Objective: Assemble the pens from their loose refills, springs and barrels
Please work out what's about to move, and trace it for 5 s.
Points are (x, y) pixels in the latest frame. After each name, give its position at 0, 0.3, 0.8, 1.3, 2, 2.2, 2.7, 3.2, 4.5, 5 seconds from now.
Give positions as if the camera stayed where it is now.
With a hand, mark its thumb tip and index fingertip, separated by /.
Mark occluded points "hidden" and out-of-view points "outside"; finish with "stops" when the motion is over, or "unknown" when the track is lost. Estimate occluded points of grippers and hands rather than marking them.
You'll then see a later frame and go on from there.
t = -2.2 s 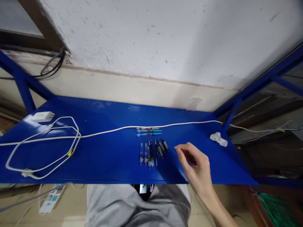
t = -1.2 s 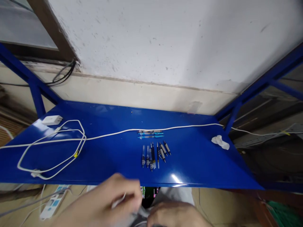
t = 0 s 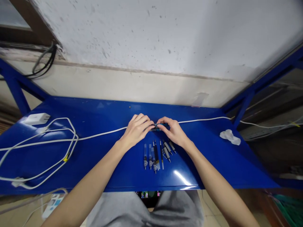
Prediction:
blue pen grip tip: (157, 127) (157, 126) (158, 124) (155, 125) (156, 125) (157, 124) hidden hidden (167, 146) (170, 146)
left hand: (153, 126)/(153, 125) (148, 123)/(147, 129) (147, 122)/(145, 129) (147, 122)/(145, 130) (152, 123)/(153, 122) (149, 122)/(153, 121) (147, 120)/(145, 124) (142, 118)/(142, 123) stops
right hand: (158, 125)/(157, 125) (158, 124)/(156, 127) (155, 125)/(155, 121) (157, 124)/(155, 126) (156, 126)/(152, 124) (158, 124)/(154, 123) (164, 120)/(160, 123) (161, 121)/(161, 125) (162, 155)/(163, 155) (167, 132)/(167, 136)

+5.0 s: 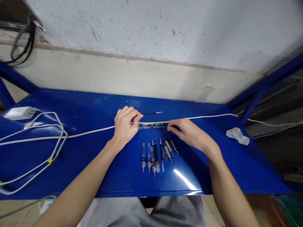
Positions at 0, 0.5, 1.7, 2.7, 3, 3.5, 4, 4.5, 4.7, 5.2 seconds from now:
clear blue pen barrel: hidden hidden (132, 149) (139, 154) stops
black ink refill: (151, 113) (157, 122) (160, 155) stops
blue pen grip tip: (160, 127) (160, 127) hidden (157, 127) (157, 128) (158, 125) stops
left hand: (141, 114)/(139, 120) (148, 119)/(145, 125) (145, 133)/(147, 135) (147, 133)/(144, 138) (148, 123)/(149, 127) (153, 128)/(153, 124) (147, 121)/(150, 122) (146, 123)/(145, 130) (144, 123)/(143, 129) (144, 123)/(144, 129)
right hand: (169, 129)/(168, 135) (169, 134)/(167, 129) (156, 142)/(159, 140) (159, 130)/(160, 128) (160, 129)/(161, 127) (159, 120)/(161, 124) (158, 120)/(157, 126) (159, 122)/(155, 124) (156, 125)/(153, 121) (153, 127)/(151, 123)

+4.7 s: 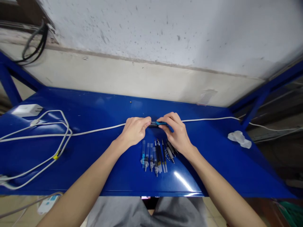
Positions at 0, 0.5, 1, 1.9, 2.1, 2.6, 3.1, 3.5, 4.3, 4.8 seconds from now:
blue pen grip tip: (160, 124) (160, 125) (159, 126) (160, 124) (160, 124) (162, 122) hidden hidden (172, 146) (173, 147)
black ink refill: hidden hidden hidden hidden hidden hidden (156, 120) (152, 115) (155, 118) (156, 120)
left hand: (147, 123)/(147, 129) (148, 124)/(148, 129) (147, 124)/(149, 130) (147, 123)/(150, 128) (150, 123)/(151, 128) (154, 122)/(156, 120) (149, 118)/(148, 122) (141, 113)/(143, 119) (144, 116)/(146, 122) (145, 117)/(146, 124)
right hand: (160, 125)/(157, 121) (157, 127)/(155, 123) (158, 125)/(155, 126) (162, 123)/(157, 124) (162, 124)/(157, 124) (163, 123)/(158, 123) (165, 121)/(161, 122) (161, 127)/(161, 132) (166, 157)/(165, 158) (166, 157)/(164, 156)

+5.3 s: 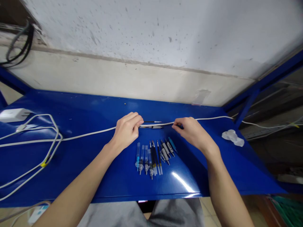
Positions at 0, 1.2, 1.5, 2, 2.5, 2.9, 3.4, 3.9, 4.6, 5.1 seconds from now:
black ink refill: (151, 122) (152, 123) (153, 122) (159, 120) (158, 141) (158, 142) (158, 148) (159, 153) (160, 153) (161, 157)
left hand: (140, 120)/(142, 127) (141, 120)/(142, 128) (142, 122)/(144, 128) (150, 126)/(151, 127) (147, 125)/(148, 127) (147, 125)/(147, 127) (147, 125)/(147, 128) stops
right hand: (174, 126)/(174, 131) (163, 159)/(164, 157) (153, 131)/(160, 135) (168, 112)/(165, 116) (155, 128)/(158, 135) (155, 127)/(158, 134) (153, 132)/(157, 139) (152, 138)/(156, 143) (152, 138)/(159, 144) (152, 146)/(158, 150)

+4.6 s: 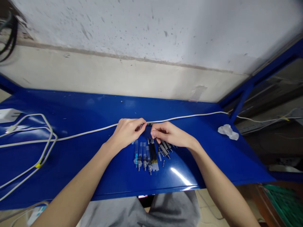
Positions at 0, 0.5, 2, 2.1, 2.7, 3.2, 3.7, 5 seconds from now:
black ink refill: (158, 149) (158, 153) (158, 151) (157, 149) (156, 146) (158, 146) (157, 149) (159, 142)
right hand: (150, 135)/(156, 140) (150, 142)/(156, 147) (150, 140)/(154, 144) (151, 139)/(155, 143) (152, 134)/(155, 139) (153, 135)/(157, 140) (152, 137)/(157, 142) (155, 126)/(158, 133)

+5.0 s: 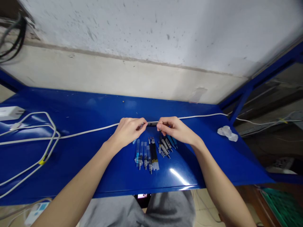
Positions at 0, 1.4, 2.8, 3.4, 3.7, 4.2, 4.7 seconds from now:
black ink refill: (160, 141) (160, 143) (160, 143) (158, 154) stops
right hand: (156, 125)/(159, 132) (157, 130)/(159, 131) (157, 129)/(159, 130) (152, 139)/(155, 140) (151, 140)/(155, 142) (162, 146)/(163, 149) (162, 160)/(161, 159)

